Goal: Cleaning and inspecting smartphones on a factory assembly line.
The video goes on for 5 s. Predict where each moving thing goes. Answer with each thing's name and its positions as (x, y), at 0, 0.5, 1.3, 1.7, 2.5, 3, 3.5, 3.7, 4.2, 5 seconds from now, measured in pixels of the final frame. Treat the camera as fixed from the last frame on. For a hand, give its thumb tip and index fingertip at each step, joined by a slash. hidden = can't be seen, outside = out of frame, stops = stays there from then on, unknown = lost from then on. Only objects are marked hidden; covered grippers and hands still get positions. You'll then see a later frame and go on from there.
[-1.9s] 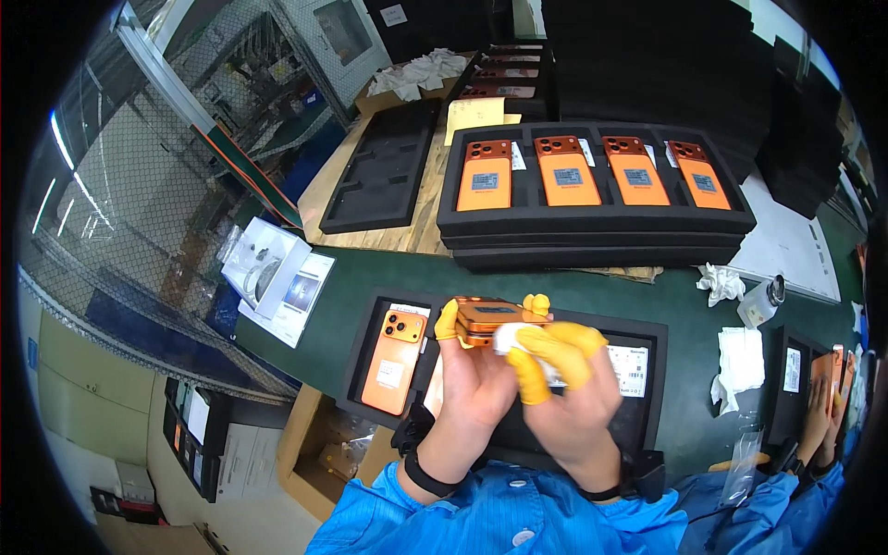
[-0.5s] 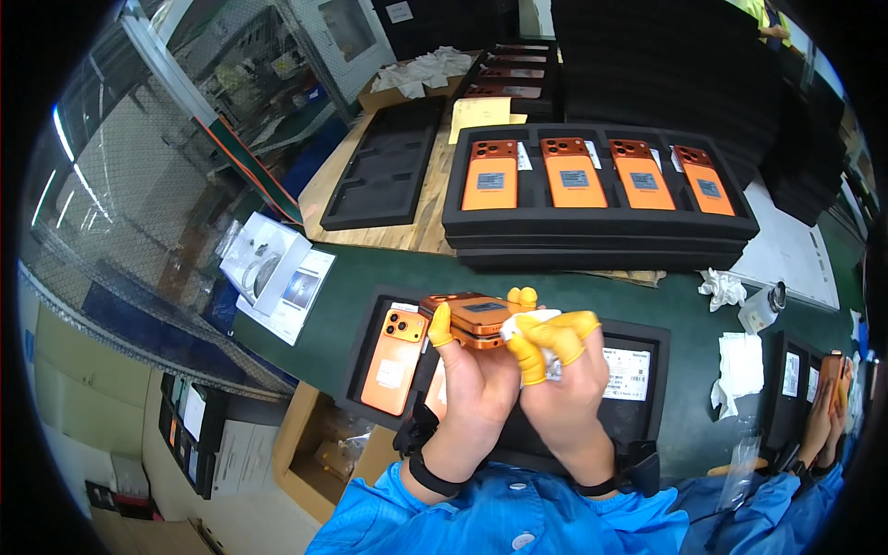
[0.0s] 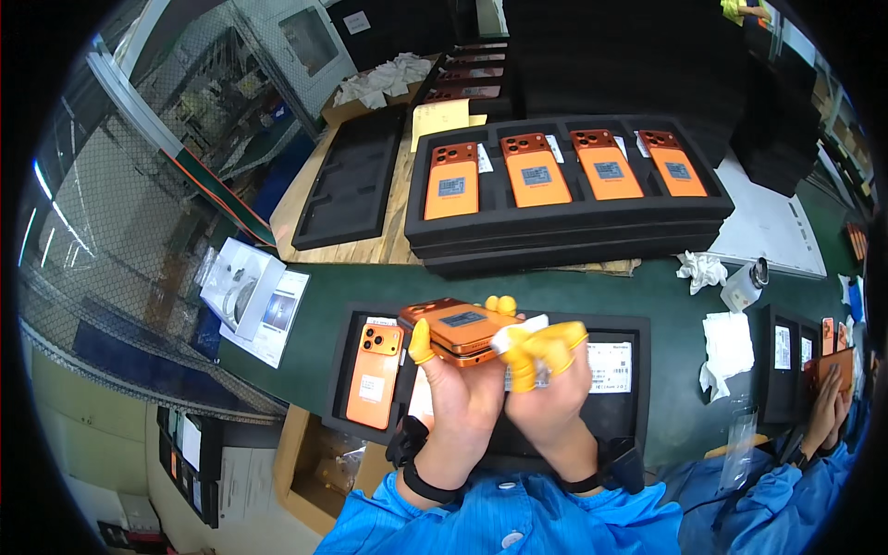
orange smartphone: (461, 351) (419, 358) (500, 391) (482, 398) (484, 388) (489, 363) (530, 397) (549, 407) (506, 356) (536, 336)
orange smartphone: (462, 323) (446, 330) (508, 381) (492, 392) (496, 382) (506, 358) (542, 401) (562, 406) (628, 367) (612, 349)
crumpled white wipe: (516, 336) (532, 360) (581, 391) (570, 417) (595, 402) (660, 355) (669, 294) stops
left hand: (412, 329)/(465, 300) (444, 385)/(474, 285) (489, 393)/(511, 375) (484, 391)/(498, 387) (485, 385)/(489, 354) (508, 406)/(479, 324) (541, 446)/(553, 388) (554, 457)/(560, 391) (512, 383)/(523, 357) (520, 347)/(507, 327)
right hand: (499, 353)/(511, 343) (537, 358)/(535, 343) (604, 382)/(599, 368) (584, 414)/(582, 401) (598, 403)/(597, 393) (653, 363)/(664, 344) (533, 429)/(567, 349) (550, 427)/(571, 360) (650, 363)/(640, 336) (630, 349)/(637, 319)

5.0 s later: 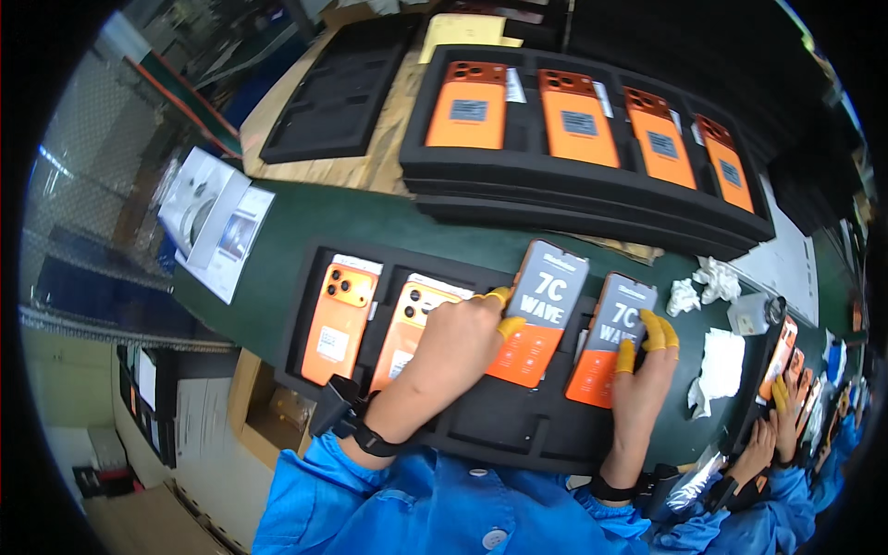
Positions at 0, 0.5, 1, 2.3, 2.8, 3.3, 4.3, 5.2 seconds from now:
orange smartphone: (337, 325) (337, 325) (342, 319) (414, 317) (436, 323) (427, 331) (436, 382) (445, 393)
orange smartphone: (408, 337) (408, 337) (425, 345) (426, 316) (448, 326) (439, 333) (455, 389) (455, 403)
left hand: (516, 321)/(504, 293) (340, 331)/(317, 286) (366, 351)/(328, 282) (427, 333)/(409, 243) (389, 292)/(419, 261) (446, 378)/(412, 255) (433, 424)/(423, 315) (434, 401)/(459, 400)
right hand: (631, 345)/(647, 315) (436, 377)/(453, 331) (408, 363)/(430, 314) (438, 381)/(462, 300) (433, 421)/(458, 331) (428, 431)/(457, 334) (427, 415)/(445, 311) (472, 379)/(447, 366)

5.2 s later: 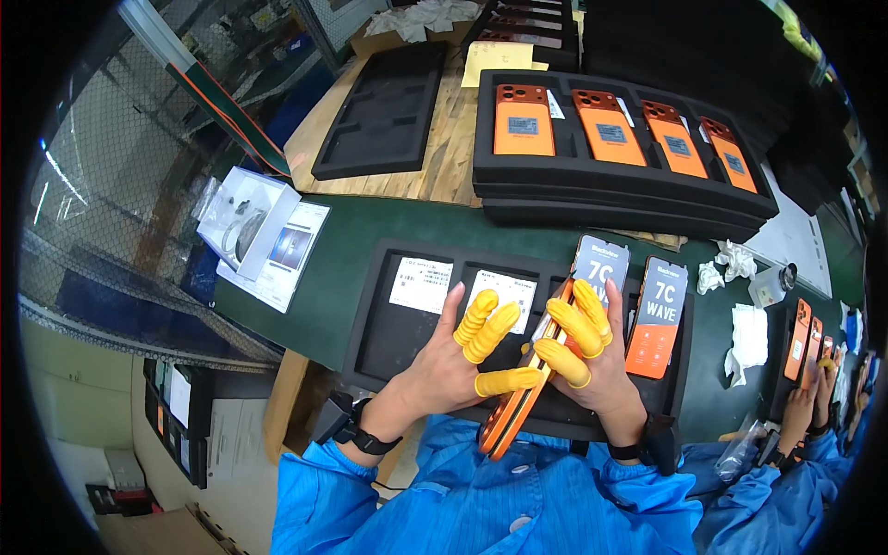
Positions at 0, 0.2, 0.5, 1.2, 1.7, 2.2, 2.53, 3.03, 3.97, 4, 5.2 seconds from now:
orange smartphone: (523, 369) (518, 375) (514, 403) (444, 356) (458, 306) (458, 306) (456, 300) (443, 315) (518, 303) (519, 303) (532, 279)
orange smartphone: (536, 375) (530, 381) (529, 407) (456, 319) (453, 284) (452, 283) (450, 280) (440, 287) (534, 274) (536, 272) (530, 256)
crumpled white wipe: (709, 277) (709, 277) (709, 277) (709, 277) (709, 277) (709, 277) (709, 277) (709, 277) (579, 316) (580, 316) (673, 277)
left hand: (509, 383)/(539, 372) (509, 392)/(536, 391) (506, 431)/(530, 424) (462, 352)/(460, 291) (391, 279)/(447, 261) (392, 278)/(449, 262) (393, 274)/(448, 257) (380, 281)/(432, 254) (477, 255)/(530, 240) (479, 257)/(534, 243) (465, 245)/(523, 230)
right hand: (542, 357)/(524, 344) (537, 367)/(518, 356) (530, 374)/(530, 344) (519, 389)/(573, 295) (531, 367)/(575, 288) (533, 364)/(571, 290) (532, 360)/(570, 289) (533, 366)/(557, 302) (611, 342)/(625, 319) (599, 341)/(613, 318) (673, 288)/(692, 273)

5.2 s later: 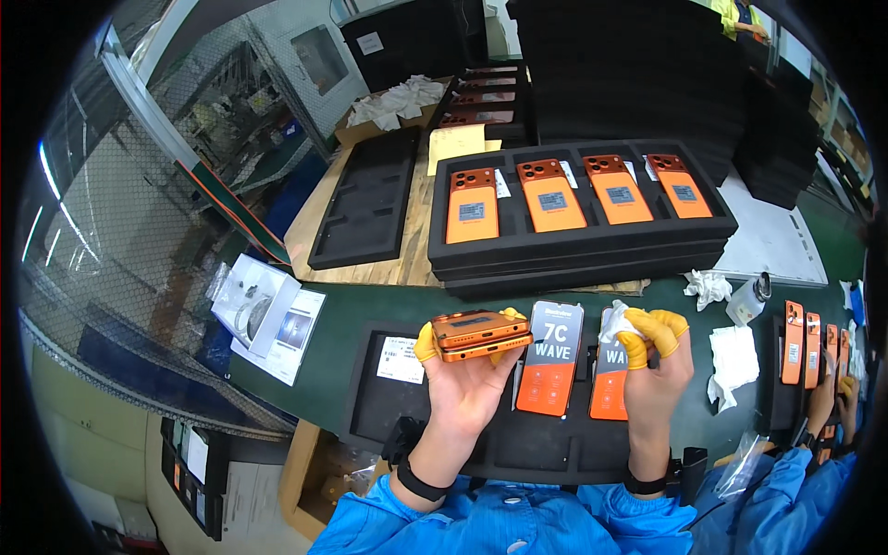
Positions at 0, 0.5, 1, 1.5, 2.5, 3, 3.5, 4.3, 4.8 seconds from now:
orange smartphone: (483, 347) (477, 356) (456, 361) (456, 361) (407, 416) (386, 347) (402, 343) stops
orange smartphone: (479, 327) (478, 330) (453, 337) (451, 340) (451, 393) (470, 357) (464, 357) (455, 361) (455, 361)
crumpled white wipe: (617, 325) (509, 349) (682, 334) stops
black foam tray: (506, 408) (506, 408) (506, 408) (506, 408) (506, 408) (506, 408) (506, 408) (505, 407) (480, 415)
left hand: (423, 324)/(470, 306) (424, 330)/(477, 312) (397, 335)/(449, 313) (403, 340)/(443, 319) (409, 436)/(427, 392) (393, 355)/(397, 326) (384, 337)/(395, 324) (352, 350)/(340, 327) (325, 394)/(314, 371)
right hand: (618, 335)/(633, 317) (516, 376)/(514, 351) (687, 339)/(698, 319) (693, 329)/(700, 313) (476, 433)/(460, 390) (487, 384)/(502, 336) (482, 384)/(492, 355) (666, 405)/(682, 387) (653, 402)/(664, 383)

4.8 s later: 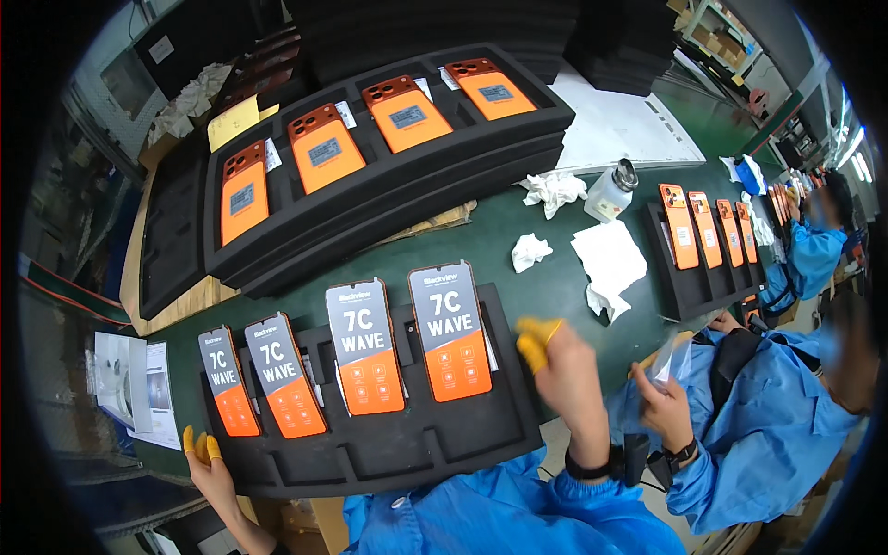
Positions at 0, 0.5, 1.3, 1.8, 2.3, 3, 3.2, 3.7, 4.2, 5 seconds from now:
crumpled white wipe: (530, 251) (628, 219) (471, 341) (417, 315) (486, 250) (453, 280) (427, 268) (435, 352) (471, 369) (462, 411)
left hand: (210, 447)/(190, 428) (282, 432)/(275, 412) (462, 441)/(474, 405) (472, 447)/(480, 409) (479, 445)/(482, 409) (477, 446)/(482, 410) (475, 444)/(481, 409) (472, 462)/(485, 439) (408, 442)/(415, 425) (421, 434)/(428, 416)
right hand: (523, 339)/(528, 315) (617, 220)/(624, 206) (500, 340)/(491, 320) (437, 305)/(428, 292) (493, 252)/(498, 240) (464, 286)/(460, 268) (447, 278)/(432, 261) (459, 370)/(430, 361) (497, 374)/(483, 363) (481, 421)/(464, 407)

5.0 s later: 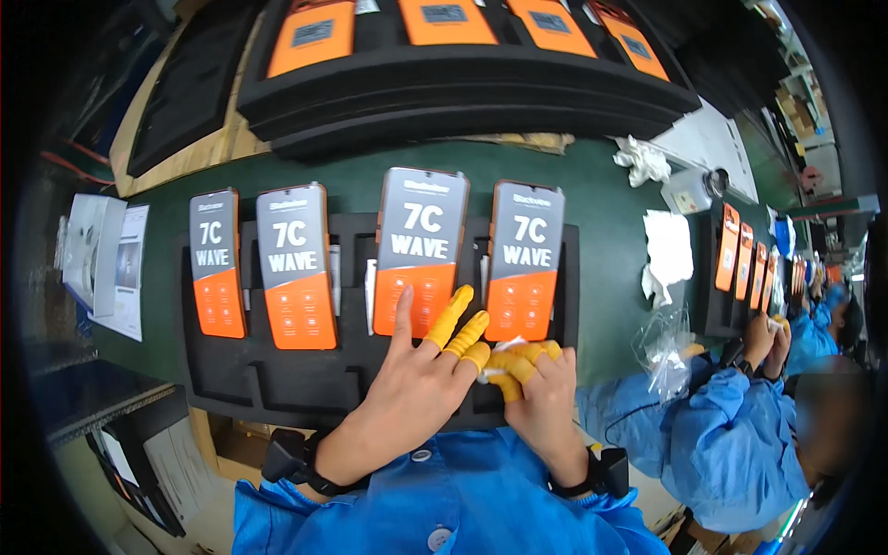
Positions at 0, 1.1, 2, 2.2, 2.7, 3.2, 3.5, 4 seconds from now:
crumpled white wipe: (502, 355) (429, 181) (399, 263) (401, 179) (403, 342) (453, 218) (447, 334) (430, 354)
left hand: (452, 372)/(466, 353) (422, 370)/(420, 354) (422, 372)/(419, 362) (429, 360)/(418, 353) (337, 346)/(338, 328) (378, 350)/(383, 337) (374, 360)/(384, 346) (241, 340)/(252, 306)
right hand: (514, 370)/(507, 352) (459, 185)/(442, 164) (427, 264)/(401, 247) (427, 187)/(409, 169) (428, 357)/(400, 345) (473, 240)/(455, 220) (470, 355)/(445, 322) (451, 350)/(445, 334)

